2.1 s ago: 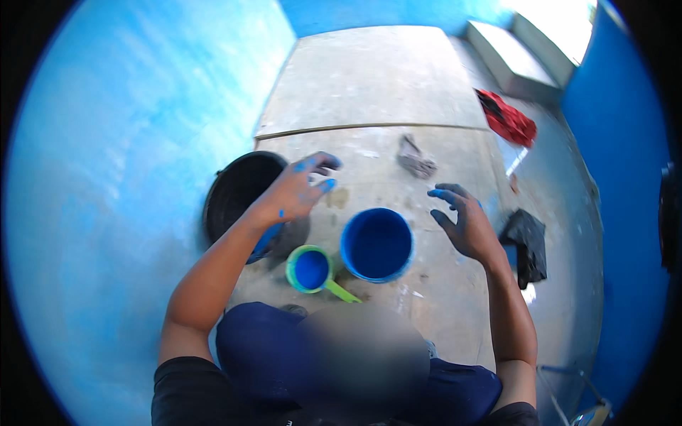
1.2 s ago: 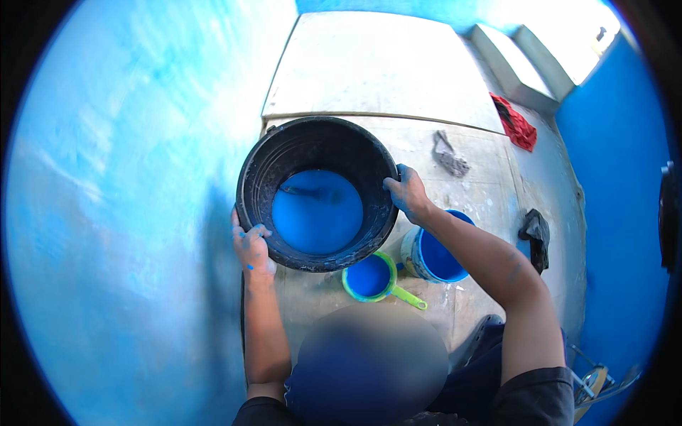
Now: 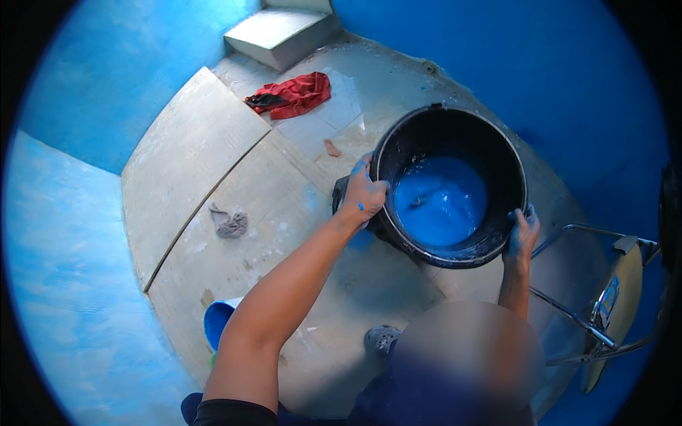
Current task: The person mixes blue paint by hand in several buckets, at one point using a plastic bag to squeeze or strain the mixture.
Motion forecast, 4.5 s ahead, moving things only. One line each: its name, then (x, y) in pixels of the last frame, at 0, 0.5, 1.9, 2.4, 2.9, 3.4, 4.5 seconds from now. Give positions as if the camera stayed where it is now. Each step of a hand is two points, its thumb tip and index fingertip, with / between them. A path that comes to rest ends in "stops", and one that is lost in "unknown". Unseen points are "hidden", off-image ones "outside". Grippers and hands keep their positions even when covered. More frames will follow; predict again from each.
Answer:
large black bucket: (448, 186) (451, 201) (446, 196) stops
white bucket with blue-coated interior: (226, 323) (226, 323) (253, 314) (281, 272) stops
green plastic dipper: (230, 367) (230, 367) (244, 357) (257, 340) (299, 321) (358, 308) (371, 270)
left hand: (386, 187)/(383, 154) (391, 196)/(379, 168) (235, 364)/(239, 359) (244, 346)/(248, 338) (283, 326)/(288, 320) (337, 315)/(340, 306) (374, 247)/(359, 224)
right hand: (516, 208)/(516, 199) (502, 223)/(505, 221) (255, 286)/(248, 275) (296, 239)/(293, 226) (339, 228)/(341, 216) (373, 229)/(380, 228) (433, 227)/(434, 222)

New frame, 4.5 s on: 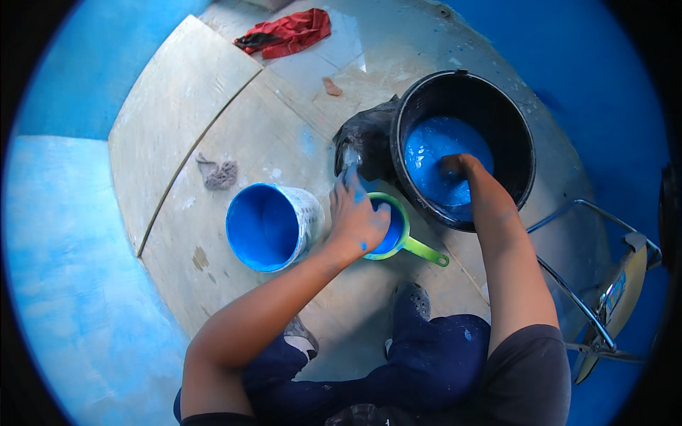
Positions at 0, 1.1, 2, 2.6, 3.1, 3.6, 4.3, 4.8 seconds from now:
green plastic dipper: (382, 227) (382, 227) (382, 227) (382, 227) (382, 227) (382, 227) (386, 213) (380, 197)
blue paintbrush: hidden hidden hidden hidden (433, 145) (402, 171) (313, 224) (291, 201)
left hand: (380, 200)/(363, 172) (437, 172)/(434, 162) (446, 162)/(442, 168) (443, 165)/(439, 166) (430, 162)/(421, 153) (399, 208)/(402, 198) (294, 231)/(297, 221) (263, 210)/(269, 192)
right hand: (441, 178)/(442, 173) (448, 172)/(449, 170) (457, 143)/(452, 145) (437, 148)/(441, 152) (443, 143)/(441, 146) (418, 175)/(410, 163) (405, 230)/(416, 233) (401, 219)/(414, 220)

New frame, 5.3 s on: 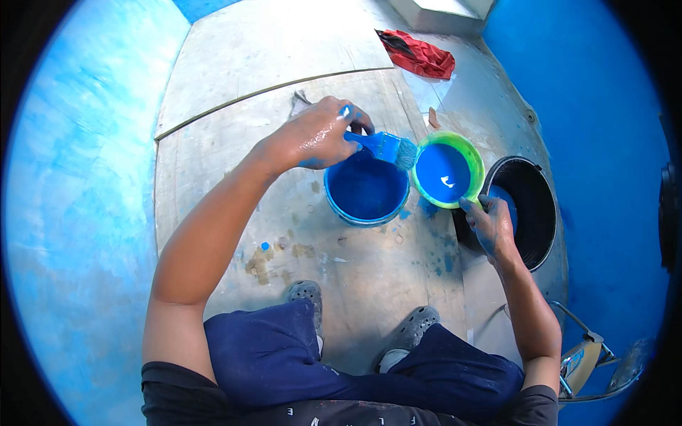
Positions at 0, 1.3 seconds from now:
green plastic dipper: (448, 169) (416, 142)
blue paintbrush: (384, 146) (359, 170)
left hand: (352, 144)/(362, 132) (328, 164)/(342, 158)
right hand: (462, 200)/(465, 211) (443, 170)/(450, 169)

